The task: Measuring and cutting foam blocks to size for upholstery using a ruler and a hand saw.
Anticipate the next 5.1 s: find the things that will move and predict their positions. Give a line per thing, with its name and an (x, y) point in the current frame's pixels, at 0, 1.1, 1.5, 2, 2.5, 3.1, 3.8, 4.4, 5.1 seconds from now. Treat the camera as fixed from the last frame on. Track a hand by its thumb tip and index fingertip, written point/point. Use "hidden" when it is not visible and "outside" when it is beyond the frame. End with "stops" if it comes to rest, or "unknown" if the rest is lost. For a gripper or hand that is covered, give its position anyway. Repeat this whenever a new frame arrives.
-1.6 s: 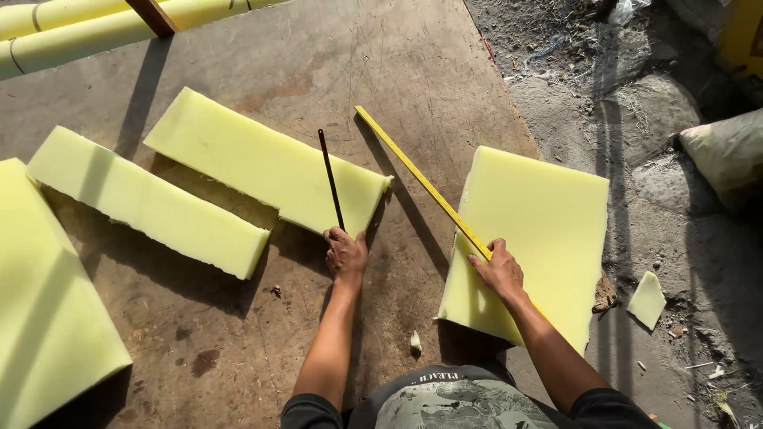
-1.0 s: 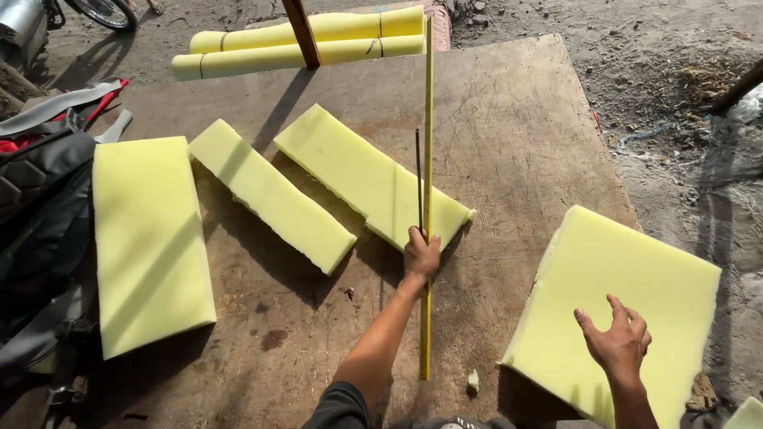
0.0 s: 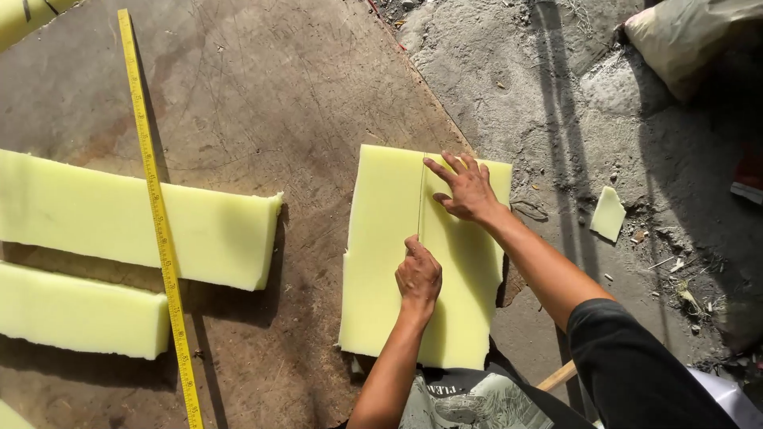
thin hacksaw blade: (421, 209) (427, 189) (430, 173) (426, 194) (413, 247) (405, 304) (353, 366) (368, 277) (462, 231)
squarish yellow foam block: (423, 256) (423, 248) (423, 245) (421, 244) (417, 244) (417, 241) (415, 258) (413, 280) (410, 270)
left hand: (420, 252)/(418, 242) (421, 230)/(420, 220) (421, 233)/(422, 222) (423, 254)/(422, 243) (411, 291)/(410, 281) (404, 342)/(402, 330) (374, 426)/(357, 417) (377, 339)/(368, 322) (457, 272)/(456, 268)
right hand: (437, 197)/(426, 160) (435, 197)/(421, 173) (435, 198)/(419, 173) (435, 199)/(417, 172) (417, 227)/(408, 204) (414, 230)/(407, 202) (419, 298)/(412, 256) (476, 276)/(475, 235) (474, 235)/(454, 202)

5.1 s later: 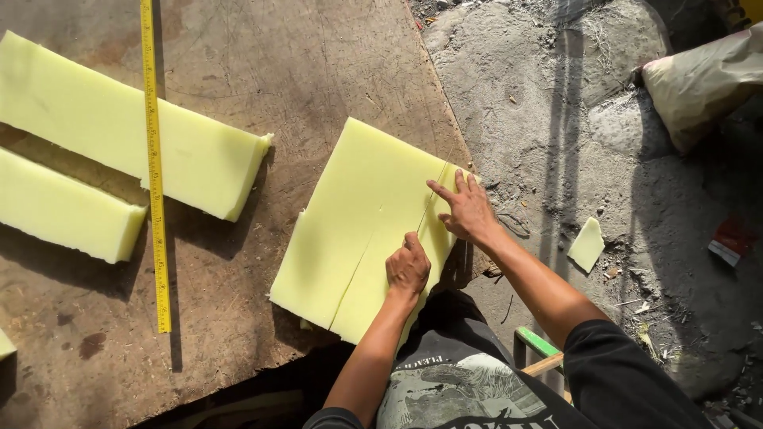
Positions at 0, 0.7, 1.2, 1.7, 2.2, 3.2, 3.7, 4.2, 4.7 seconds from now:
thin hacksaw blade: (429, 206) (426, 207) (411, 236) (417, 219) (413, 224) (383, 298) (336, 386) (334, 312) (352, 220)
squarish yellow foam block: (372, 232) (376, 227) (373, 227) (371, 228) (370, 225) (378, 202) (379, 208) (387, 204) (429, 215)
left hand: (416, 244)/(417, 241) (417, 240)/(416, 237) (404, 265)/(405, 260) (406, 258)/(407, 250) (405, 264)/(407, 255) (375, 329)/(376, 319) outside (333, 374)/(337, 368) (357, 280)/(359, 276)
right hand: (441, 214)/(428, 178) (443, 212)/(431, 180) (440, 214)/(428, 180) (440, 214)/(426, 181) (440, 215)/(421, 183) (402, 249)/(388, 228) (415, 250)/(387, 220) (445, 223)/(464, 184) (453, 281)/(465, 247)

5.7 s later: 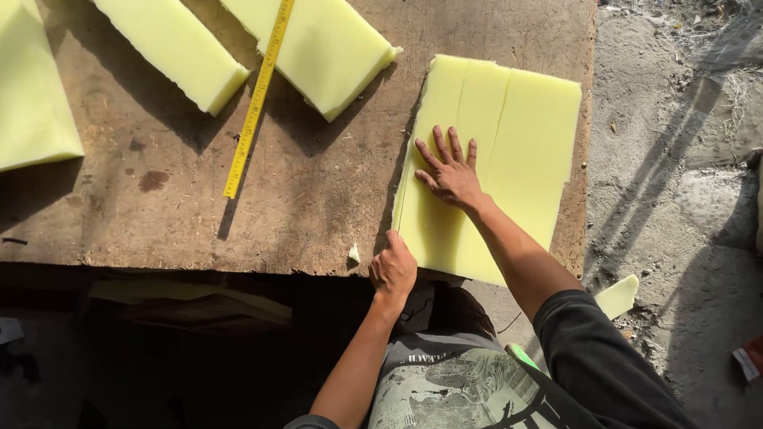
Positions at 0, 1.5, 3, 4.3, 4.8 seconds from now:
thin hacksaw blade: (401, 197) (395, 230) (327, 267) (361, 211) (65, 405)
squarish yellow foam block: (491, 167) (496, 164) (504, 198) (478, 173) (554, 22)
left hand: (402, 240)/(398, 235) (396, 265)/(390, 256) (366, 313)/(351, 307) (423, 253)/(395, 248) (199, 348)/(190, 345)
right hand: (414, 172)/(415, 144) (401, 193)/(407, 149) (417, 229)/(421, 190) (544, 215)/(557, 207) (593, 102)/(610, 70)

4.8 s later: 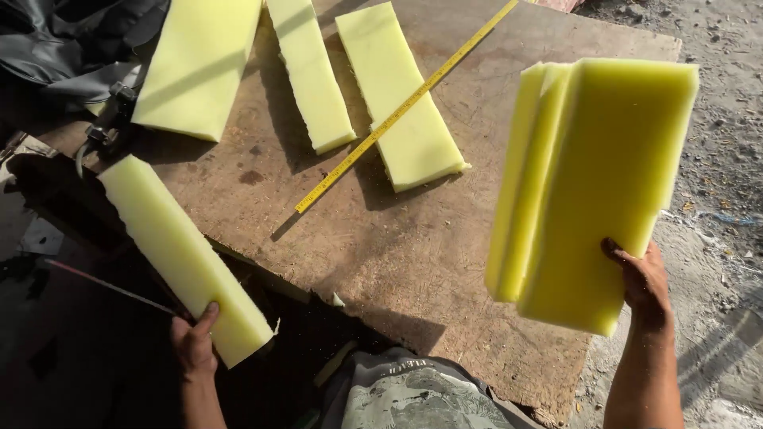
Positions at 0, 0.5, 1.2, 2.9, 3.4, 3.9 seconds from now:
thin hacksaw blade: (117, 290) (347, 217) hidden (118, 248) outside outside
squarish yellow foam block: (596, 191) (447, 220) (257, 125) (203, 50) stops
short narrow yellow foam strip: (185, 260) (380, 204) (179, 85) (110, 53) stops
left hand: (221, 302)/(214, 298) (360, 251)/(375, 223) (135, 107)/(135, 97) (124, 286)/(134, 287) (33, 362)/(53, 356) outside
right hand: (600, 245)/(622, 231) (461, 235)/(450, 229) (239, 125)/(251, 110) (312, 135)/(338, 118) (275, 183)/(288, 171) unknown

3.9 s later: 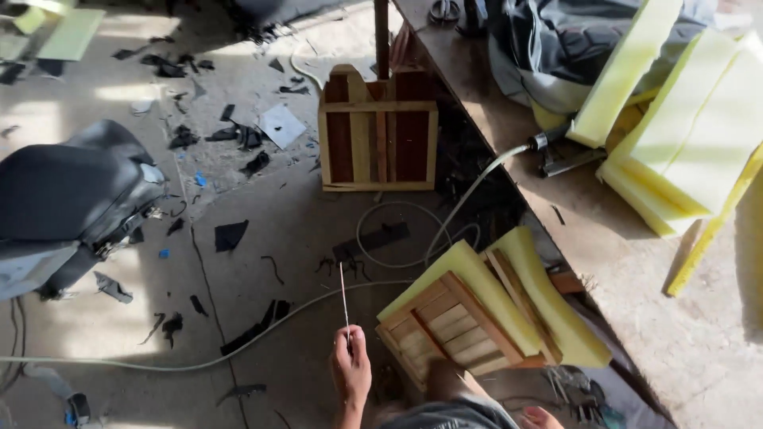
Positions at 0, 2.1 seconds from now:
wooden frame with orange stripe: (378, 137) (370, 122)
left hand: (357, 335)/(362, 336) (335, 83)/(340, 87)

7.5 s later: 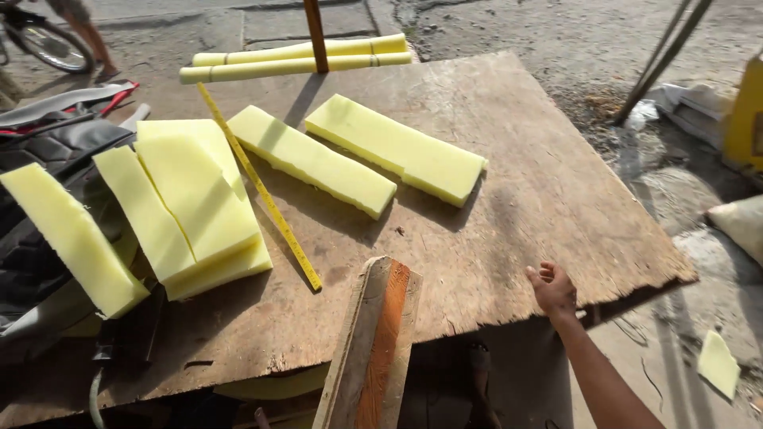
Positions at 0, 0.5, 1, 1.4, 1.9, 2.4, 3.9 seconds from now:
thin hacksaw blade: hidden hidden (347, 341) (440, 263) (527, 200) (474, 239) (471, 232)
long notched yellow foam slab: (397, 148) (403, 137) (547, 197) (560, 216) (559, 191) stops
wooden frame with orange stripe: hidden hidden (411, 281) (507, 250) (579, 232) (564, 242) (578, 237)
right hand: (526, 270)/(540, 267) (455, 163)/(465, 145) (546, 251)/(557, 251) (667, 227)/(688, 221) (644, 215)/(634, 218) (630, 233)/(635, 228) (652, 237)/(664, 222)

